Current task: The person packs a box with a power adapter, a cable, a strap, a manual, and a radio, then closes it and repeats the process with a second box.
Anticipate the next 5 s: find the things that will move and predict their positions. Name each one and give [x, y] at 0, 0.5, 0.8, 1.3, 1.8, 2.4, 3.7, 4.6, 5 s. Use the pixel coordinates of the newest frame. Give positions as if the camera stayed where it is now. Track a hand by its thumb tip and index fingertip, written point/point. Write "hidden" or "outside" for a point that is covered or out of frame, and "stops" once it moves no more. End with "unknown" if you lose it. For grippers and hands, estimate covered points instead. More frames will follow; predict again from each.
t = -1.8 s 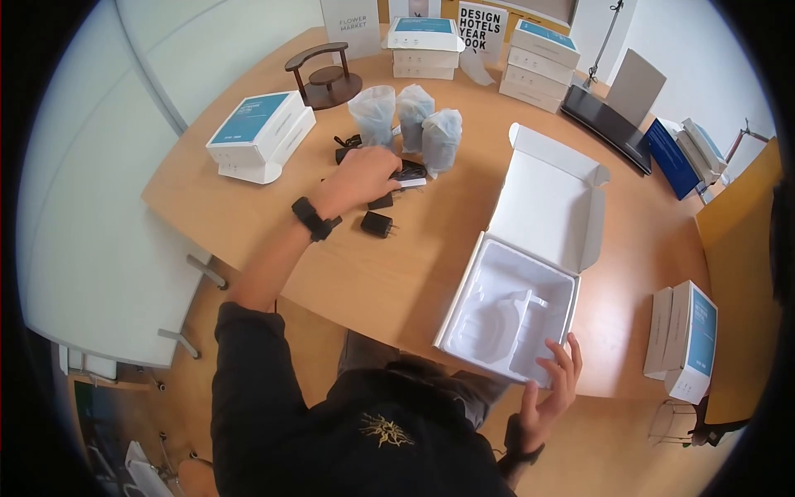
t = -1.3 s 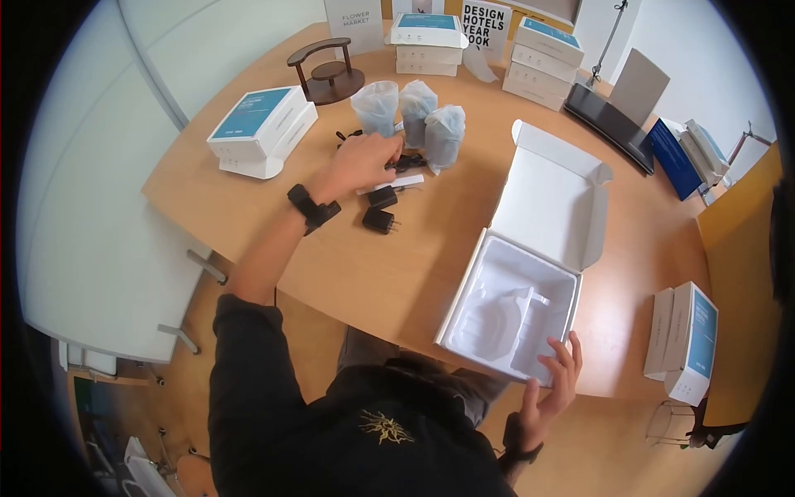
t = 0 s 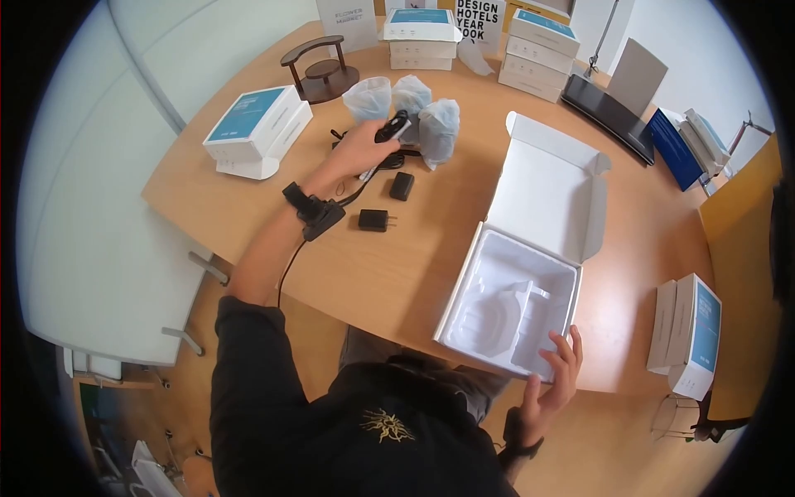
bundle of black cable, strap and white packet: [389, 134] [421, 95] [558, 190] [536, 276] [533, 273] [524, 270] stops
black power adapter: [374, 220] [374, 220] [374, 220] [374, 220] [374, 220] [374, 224] [486, 324] stops
radio in a translucent bag: [439, 132] [439, 132] [439, 132] [439, 132] [439, 132] [439, 132] [444, 133] [564, 301] [550, 322]
left hand: [397, 144]/[389, 140] [443, 95]/[445, 98] [572, 207]/[567, 201] [522, 281]/[532, 260] [501, 282]/[506, 267] [366, 241]/[380, 206] [451, 145]/[454, 106] [562, 311]/[591, 268] [553, 331]/[576, 292]

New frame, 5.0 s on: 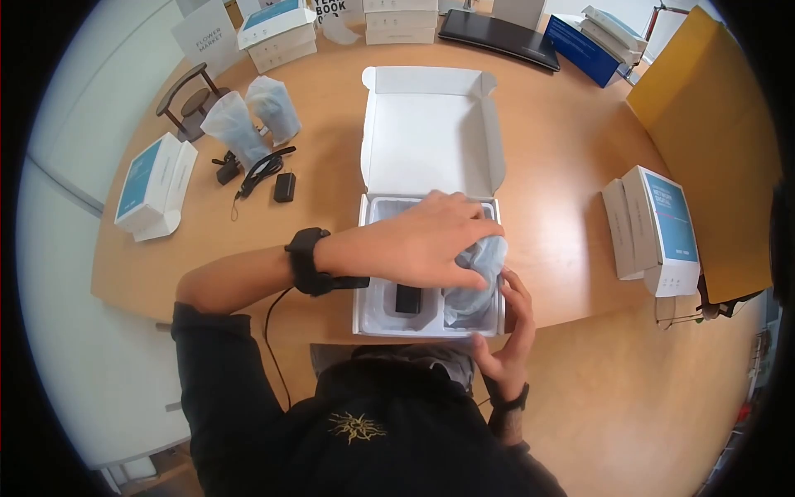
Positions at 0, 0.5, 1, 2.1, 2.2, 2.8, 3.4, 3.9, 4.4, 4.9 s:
white and teal radio box: [430, 217] [430, 217] [430, 217] [428, 207] [429, 204] [430, 231] [431, 270] [427, 269] [430, 275] [437, 274]
radio in a translucent bag: [476, 273] [466, 286] [467, 289] [465, 285] [465, 285] [465, 285] hidden hidden hidden hidden
left hand: [479, 283]/[495, 231] [472, 277]/[481, 225] [469, 288]/[486, 221] [369, 162]/[370, 174] [364, 173]/[367, 164] [358, 233]/[361, 179] [333, 243]/[367, 206] [361, 358]/[356, 302] [356, 352]/[358, 323] [367, 365]/[369, 340]
right hand: [470, 331]/[500, 285] [469, 331]/[495, 285] [472, 330]/[493, 287] [472, 330]/[491, 290] [470, 331]/[494, 287] [473, 320]/[528, 241] [486, 348]/[536, 254] [477, 358]/[492, 317] [491, 343]/[498, 316] [497, 347]/[505, 316]

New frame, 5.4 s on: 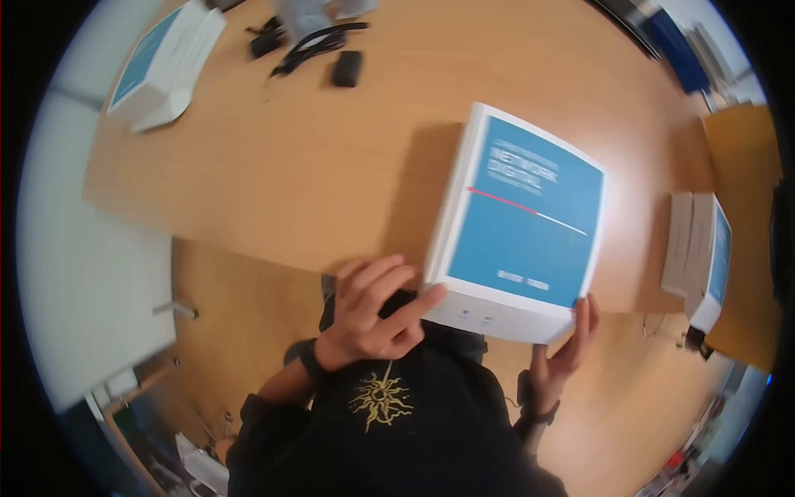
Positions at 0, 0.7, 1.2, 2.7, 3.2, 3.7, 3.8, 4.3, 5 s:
white and teal radio box: [524, 221] [512, 221] [513, 222] [506, 210] [512, 220] [514, 210] stops
left hand: [411, 312]/[435, 288] [409, 324]/[412, 280] [421, 299]/[418, 281] [375, 283]/[404, 277] [405, 308]/[414, 280] [419, 313]/[412, 261] [426, 319]/[414, 264] [435, 333]/[441, 287] [413, 317]/[443, 287]
right hand: [548, 325]/[580, 296] [536, 339]/[575, 321] [536, 329]/[566, 319] [535, 329]/[558, 309] [536, 329]/[572, 308] [551, 324]/[572, 284] [550, 325]/[573, 284] [557, 321]/[577, 283] [559, 322]/[582, 282]

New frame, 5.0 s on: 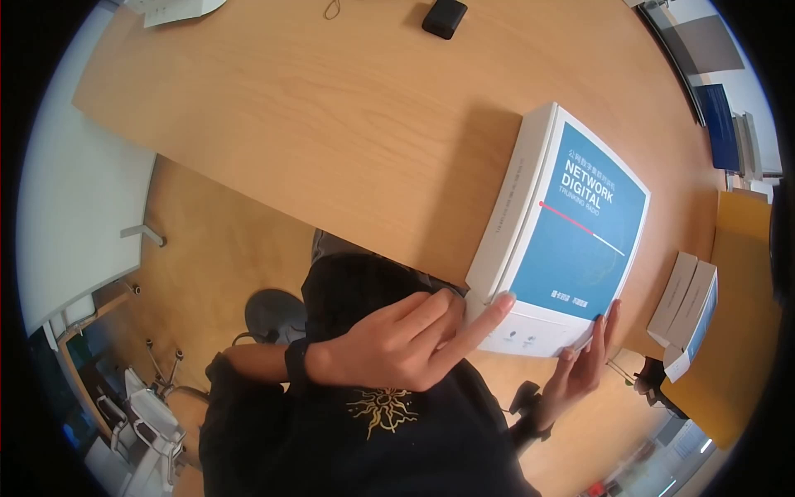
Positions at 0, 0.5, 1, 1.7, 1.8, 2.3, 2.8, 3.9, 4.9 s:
white and teal radio box: [571, 230] [575, 236] [580, 232] [588, 234] [596, 241] [608, 262] [624, 311] [668, 287] [667, 284]
left hand: [443, 315]/[492, 292] [439, 322]/[485, 294] [452, 275]/[487, 257] [457, 286]/[502, 250] [470, 294]/[514, 242] [507, 330]/[543, 252] [505, 309]/[534, 249] [491, 282]/[517, 242] unknown
right hand: [573, 345]/[598, 311] [551, 326]/[586, 310] [568, 322]/[598, 309] [561, 331]/[598, 313] [559, 338]/[610, 309] [532, 329]/[587, 290] [576, 357]/[607, 336] [633, 326]/[662, 307] [624, 338]/[662, 318]

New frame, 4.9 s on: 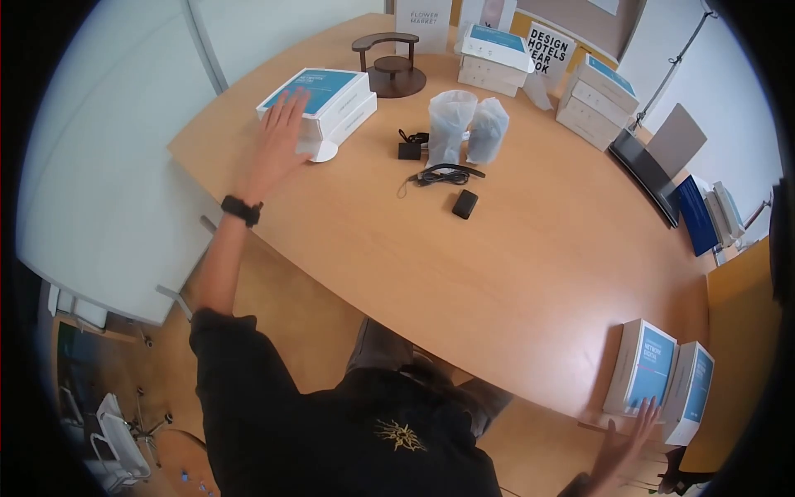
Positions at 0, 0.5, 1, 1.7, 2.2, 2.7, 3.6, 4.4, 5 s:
white and teal radio box: [313, 99] [320, 107] [491, 310] [538, 337] [571, 331] [576, 312] [558, 291] stops
left hand: [310, 148]/[307, 94] [294, 152]/[292, 110] [448, 382]/[465, 352] [507, 430]/[522, 385] [647, 278]/[676, 254] [618, 223]/[660, 211] [513, 326]/[532, 296] [485, 386]/[502, 330] [506, 309]/[517, 287]
right hand: [617, 429]/[648, 400] [629, 424]/[647, 411] [524, 399]/[558, 354] [568, 398]/[580, 357] [555, 391]/[592, 359] [542, 408]/[546, 379] [545, 388]/[545, 373] [526, 396]/[548, 357] [529, 396]/[549, 359]

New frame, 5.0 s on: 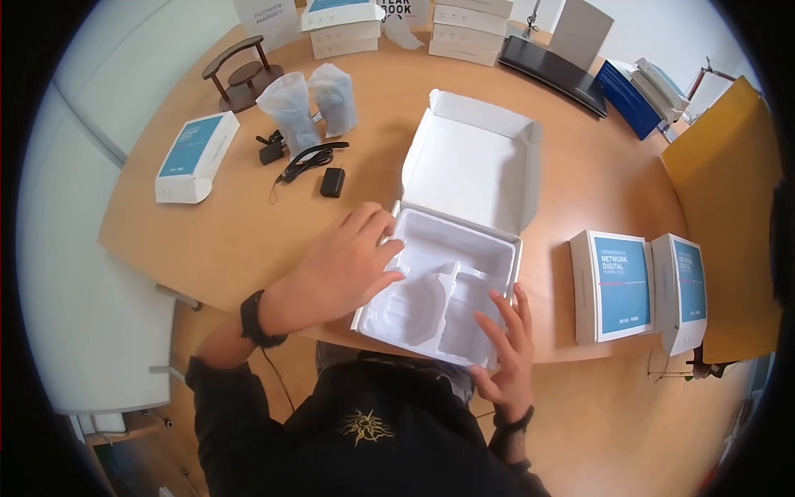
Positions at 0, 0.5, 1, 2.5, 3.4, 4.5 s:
black power adapter: [332, 183] [332, 183] [332, 183] [414, 304] stops
black cable and strap bundle: [311, 159] [311, 159] [311, 159] [311, 159] [312, 163] [453, 246]
left hand: [397, 277]/[400, 250] [395, 267]/[390, 257] [396, 268]/[393, 257] [400, 318]/[436, 276] [299, 180]/[290, 166] [412, 250]/[420, 238]
right hand: [461, 363]/[477, 313] [465, 370]/[492, 301] [460, 371]/[487, 304] [463, 356]/[478, 319] stops

